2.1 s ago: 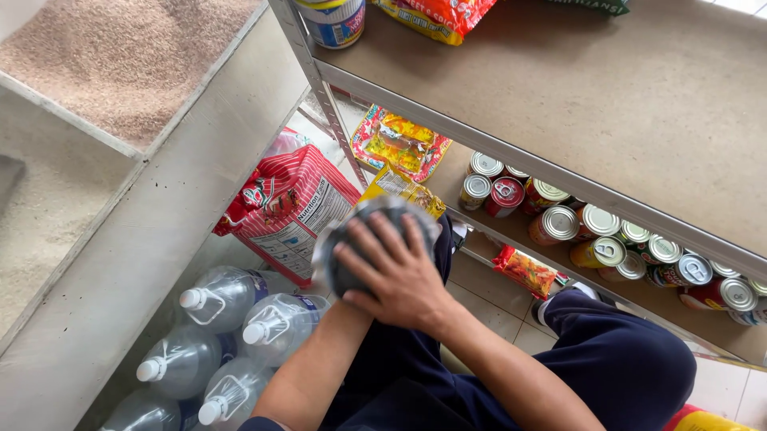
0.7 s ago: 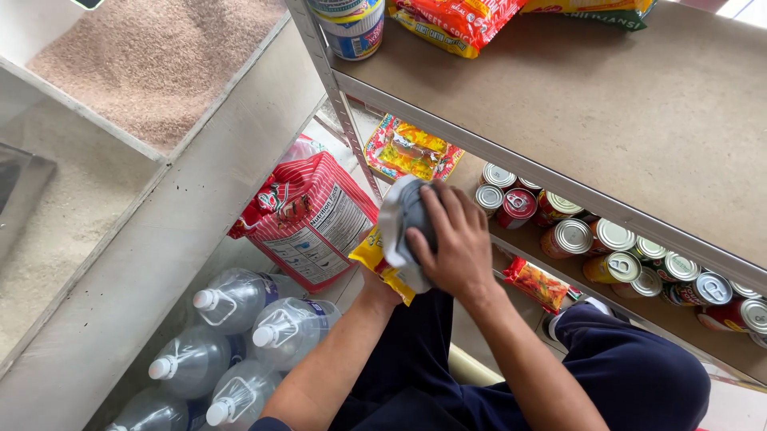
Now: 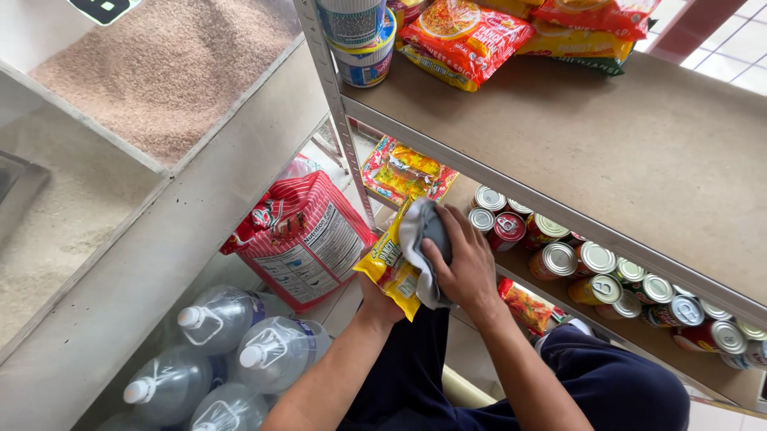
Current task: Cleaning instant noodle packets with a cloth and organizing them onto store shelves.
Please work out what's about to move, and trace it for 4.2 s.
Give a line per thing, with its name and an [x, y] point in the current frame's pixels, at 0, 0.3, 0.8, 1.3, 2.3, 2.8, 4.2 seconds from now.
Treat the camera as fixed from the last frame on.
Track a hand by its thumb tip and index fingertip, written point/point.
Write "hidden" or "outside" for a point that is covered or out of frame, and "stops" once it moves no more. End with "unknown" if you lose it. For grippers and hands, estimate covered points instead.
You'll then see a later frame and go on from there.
grey cleaning cloth: [425, 245] [397, 265] [359, 309] [508, 303] [505, 302] [500, 299] [492, 306]
yellow instant noodle packet: [393, 261] [375, 256] [399, 255] [378, 240] [475, 42] [475, 30] [478, 32]
left hand: [374, 241]/[412, 225] [373, 257]/[408, 231] [357, 279]/[375, 257] [350, 229]/[392, 208] [447, 36]/[443, 32] [484, 58]/[488, 55] [493, 53]/[440, 63]
right hand: [422, 246]/[438, 208] [392, 280]/[414, 230] [365, 329]/[354, 296] [506, 288]/[510, 263] [511, 281]/[518, 261] [503, 281]/[510, 261] [498, 285]/[504, 266]

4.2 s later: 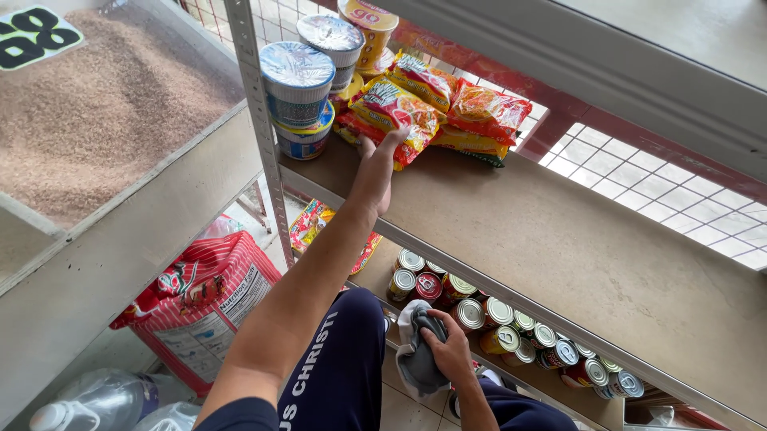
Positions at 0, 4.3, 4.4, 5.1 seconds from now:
grey cleaning cloth: [418, 350] [440, 314] [433, 328] [443, 309]
yellow instant noodle packet: [395, 114] [463, 120] [463, 120] hidden
blue and green instant noodle packet: hidden [551, 185] [411, 226] [334, 296]
left hand: [407, 133]/[365, 133] [493, 172]/[500, 129] [369, 213]/[388, 191] [285, 292]/[329, 263]
right hand: [422, 329]/[427, 310] [440, 325]/[443, 311] [441, 325]/[443, 311] [428, 305]/[410, 295]

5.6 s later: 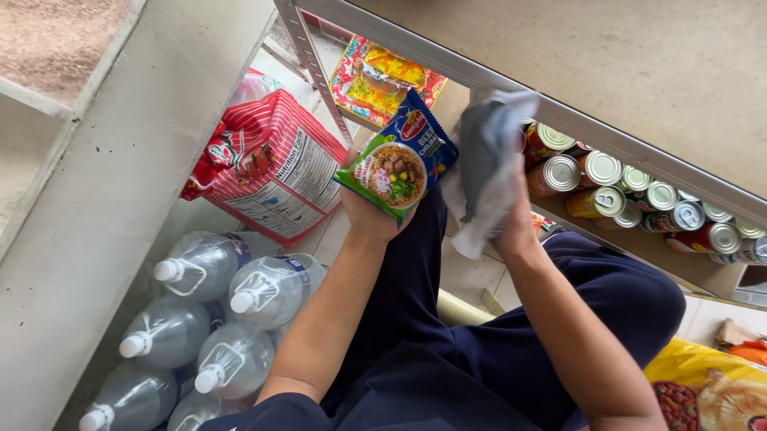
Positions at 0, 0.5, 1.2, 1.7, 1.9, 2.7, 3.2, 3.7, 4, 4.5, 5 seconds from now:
grey cleaning cloth: [489, 162] [378, 174] [406, 172] [397, 182] [432, 148] [423, 150] [453, 143] [381, 197] [434, 151] [425, 150] [382, 201]
blue and green instant noodle packet: [399, 159] [411, 101] [411, 95] [412, 100] [385, 169] [384, 186] [397, 173] [405, 128] [388, 194] [376, 182] [401, 121]
left hand: [349, 150]/[393, 142] [356, 204]/[370, 148] [359, 156]/[397, 129] [357, 151]/[406, 126] [360, 147]/[412, 124] [370, 148]/[417, 129] [351, 153]/[414, 134] [378, 165]/[409, 150] [369, 154]/[420, 135] [360, 153]/[410, 125] [371, 160]/[394, 143]
right hand: [476, 163]/[472, 128] [366, 227]/[363, 157] [400, 211]/[402, 145] [388, 219]/[386, 159] [429, 176]/[445, 116] [427, 174]/[441, 125] [457, 154]/[463, 114] [386, 226]/[373, 185] [439, 169]/[449, 123] [430, 172]/[431, 128] [376, 229]/[361, 184]

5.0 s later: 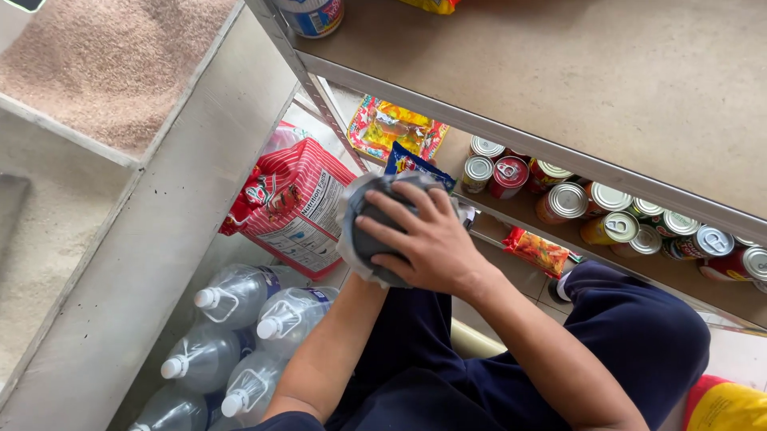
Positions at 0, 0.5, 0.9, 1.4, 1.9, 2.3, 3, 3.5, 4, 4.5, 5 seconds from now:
grey cleaning cloth: [381, 227] [410, 209] [400, 199] [394, 206] [380, 229] [417, 185] [393, 217] [388, 227] [417, 193] [388, 212] [377, 240]
blue and green instant noodle packet: [413, 166] [388, 200] [366, 229] [409, 144] [411, 168] [387, 217] [379, 183] [396, 174] [378, 209] [400, 154] [415, 176]
left hand: [388, 201]/[408, 186] [385, 203]/[420, 181] [343, 211]/[365, 175] [361, 193]/[408, 171] [368, 192]/[407, 177] [353, 193]/[406, 175] [347, 199]/[392, 183] [348, 192]/[405, 176] [338, 194]/[396, 173] [350, 190]/[399, 179] [368, 193]/[418, 170]
right hand: [378, 252]/[362, 213] [399, 236]/[398, 191] [401, 212]/[396, 173] [389, 239]/[383, 187] [372, 260]/[358, 218] [422, 195]/[424, 164] [398, 240]/[390, 204] [398, 244]/[390, 211] [419, 211]/[416, 179] [393, 236]/[378, 206] [375, 267]/[360, 234]

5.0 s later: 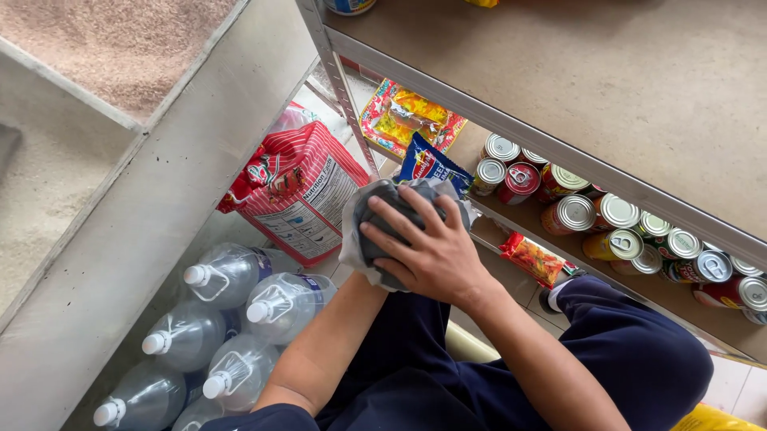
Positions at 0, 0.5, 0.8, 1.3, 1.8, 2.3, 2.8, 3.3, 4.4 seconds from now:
grey cleaning cloth: [386, 230] [404, 202] [404, 201] [410, 202] [412, 204] [419, 203] [441, 194] [442, 193] [396, 314]
blue and green instant noodle packet: [429, 168] [409, 134] [418, 139] [442, 147] [439, 147] [391, 217] [407, 208] [402, 209] [460, 253]
left hand: [378, 179]/[433, 162] [382, 187]/[421, 172] [394, 189]/[428, 174] [393, 173]/[430, 158] [388, 178]/[425, 167] [400, 183]/[433, 173] [396, 183]/[432, 173] [402, 183]/[436, 170] [393, 262]/[431, 252]
right hand: [380, 258]/[369, 222] [406, 216]/[424, 170] [392, 251]/[387, 194] [427, 216]/[425, 180] [426, 221]/[421, 182] [432, 215]/[437, 179] [442, 204]/[447, 173] [442, 215]/[447, 177] [396, 337]/[405, 301]

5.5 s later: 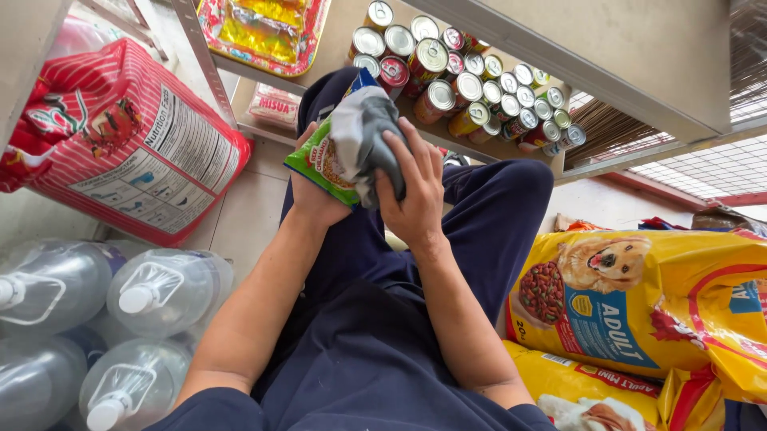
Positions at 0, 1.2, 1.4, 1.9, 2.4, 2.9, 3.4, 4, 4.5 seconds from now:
grey cleaning cloth: [368, 141] [324, 149] [348, 133] [339, 115] [356, 141] [352, 130] [303, 173] [372, 139] [427, 122]
blue and green instant noodle packet: [326, 156] [370, 91] [299, 132] [311, 45] [297, 92] [297, 142] [329, 83] [355, 105] [378, 124]
left hand: [311, 125]/[359, 114] [299, 110]/[347, 95] [291, 108]/[343, 93] [291, 79]/[347, 73] [275, 74]/[331, 64] [271, 108]/[322, 91] [276, 118]/[325, 102] [316, 92]/[385, 92] [337, 143]/[397, 105]
right hand: [375, 174]/[382, 137] [351, 170]/[351, 132] [359, 168]/[361, 127] [337, 175]/[361, 104] [353, 181]/[375, 125] [353, 169]/[362, 119] [323, 213]/[311, 179] [357, 197]/[389, 136] [415, 156]/[455, 122]

